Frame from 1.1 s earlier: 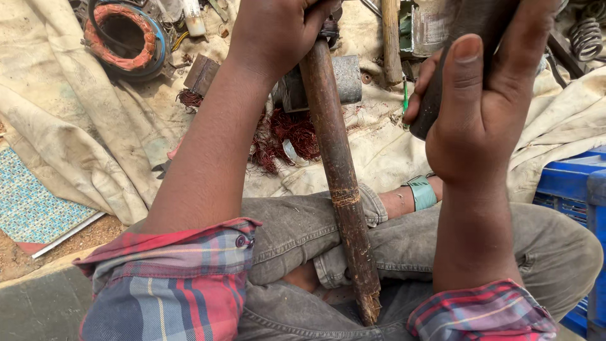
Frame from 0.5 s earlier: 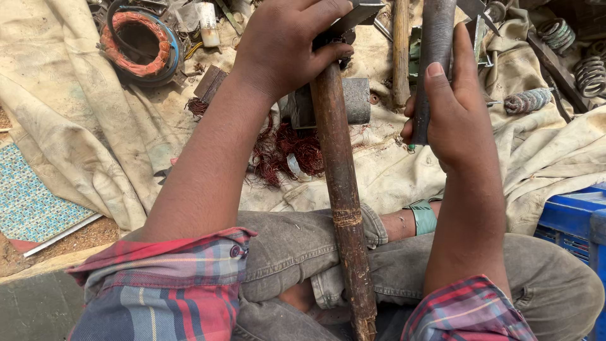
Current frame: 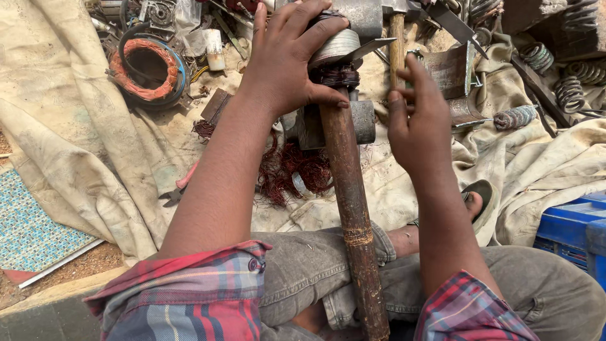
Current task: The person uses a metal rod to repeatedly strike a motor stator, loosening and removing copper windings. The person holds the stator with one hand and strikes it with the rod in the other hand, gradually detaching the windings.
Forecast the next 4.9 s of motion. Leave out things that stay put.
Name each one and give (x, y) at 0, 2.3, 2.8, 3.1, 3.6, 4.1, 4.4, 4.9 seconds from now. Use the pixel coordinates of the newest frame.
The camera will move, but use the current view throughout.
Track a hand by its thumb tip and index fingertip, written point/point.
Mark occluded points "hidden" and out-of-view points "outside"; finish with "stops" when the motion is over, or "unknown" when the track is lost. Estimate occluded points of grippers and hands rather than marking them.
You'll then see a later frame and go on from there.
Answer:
dark metal rod: hidden hidden hidden hidden hidden (439, 107) (475, 113) (408, 105)
motor stator with copper windings: (333, 49) hidden (356, 74) (358, 73) stops
flat metal blade: (369, 47) (439, 160) (398, 141) (384, 109) (359, 50) (364, 55) stops
right hand: (390, 94)/(407, 53) (450, 140)/(473, 125) (411, 145)/(416, 142) (401, 123)/(423, 100) (353, 160)/(374, 136) (421, 113)/(457, 76) (434, 129)/(501, 71) (401, 143)/(454, 91)

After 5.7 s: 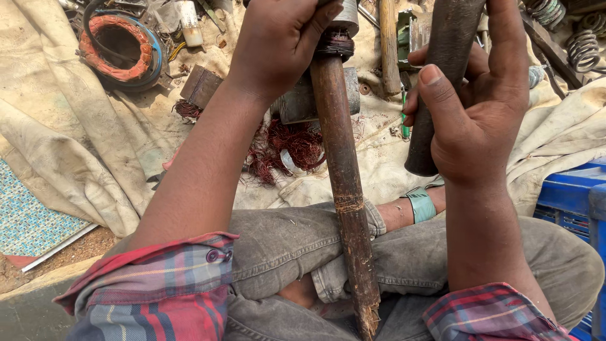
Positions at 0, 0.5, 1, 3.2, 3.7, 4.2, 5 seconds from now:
dark metal rod: (445, 66) (438, 75) (465, 72) (429, 83) (420, 77) (424, 91) (468, 86)
motor stator with copper windings: (338, 25) (342, 32) (341, 35) (340, 38) hidden hidden (336, 36)
left hand: (335, 14)/(333, 6) (336, 33)/(342, 18) (337, 32)/(341, 21) (330, 31)/(333, 28) unknown
right hand: (422, 70)/outside (414, 80)/(490, 11) (405, 84)/(489, 28) (420, 73)/(472, 14) (400, 87)/(450, 34) (420, 67)/(441, 33) (431, 84)/(517, 35)

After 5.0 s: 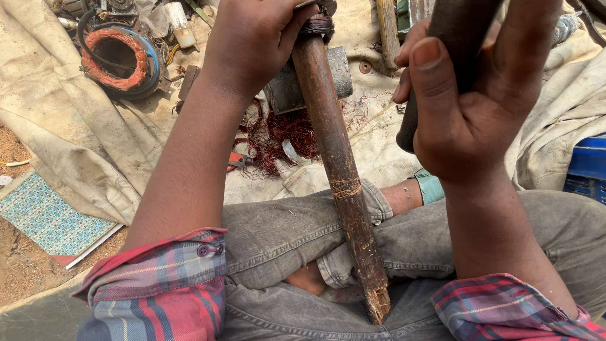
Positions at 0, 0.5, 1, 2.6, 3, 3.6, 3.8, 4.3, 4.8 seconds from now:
dark metal rod: (453, 47) (405, 47) (413, 43) (350, 49) (350, 56) (391, 37) (414, 42) (435, 46) (479, 43)
motor stator with copper windings: (318, 13) (310, 11) (302, 9) (312, 17) (304, 20) outside (317, 10) (318, 14) (323, 13)
flat metal blade: hidden hidden hidden hidden hidden (306, 36) (310, 2) (313, 1) hidden
right hand: (413, 51)/outside (367, 73)/(392, 1) (403, 29)/outside (339, 77)/outside (334, 74)/outside (370, 54)/outside (396, 30)/outside (404, 33)/outside (425, 52)/outside

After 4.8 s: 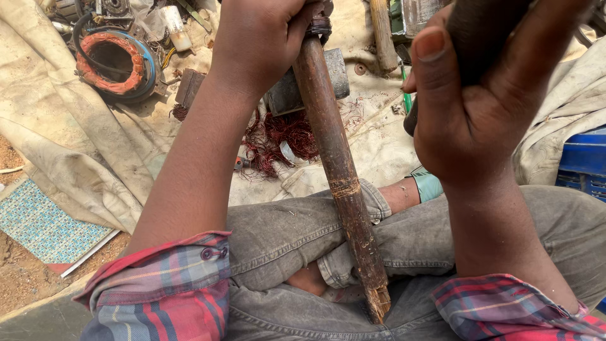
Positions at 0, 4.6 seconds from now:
dark metal rod: (473, 43) (406, 40)
right hand: (422, 52)/outside (376, 65)/outside

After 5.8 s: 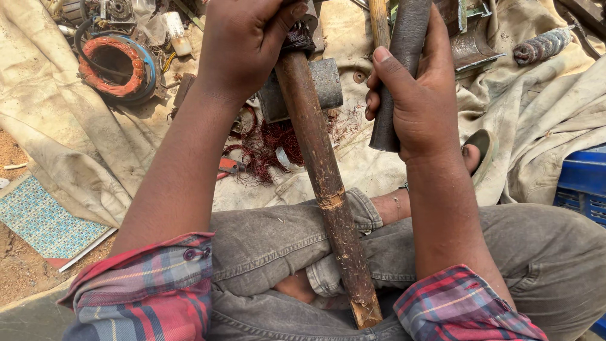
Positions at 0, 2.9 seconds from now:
dark metal rod: (402, 57) (388, 51)
left hand: (299, 7)/outside (308, 19)/(306, 11)
right hand: (382, 56)/outside (376, 79)/(400, 34)

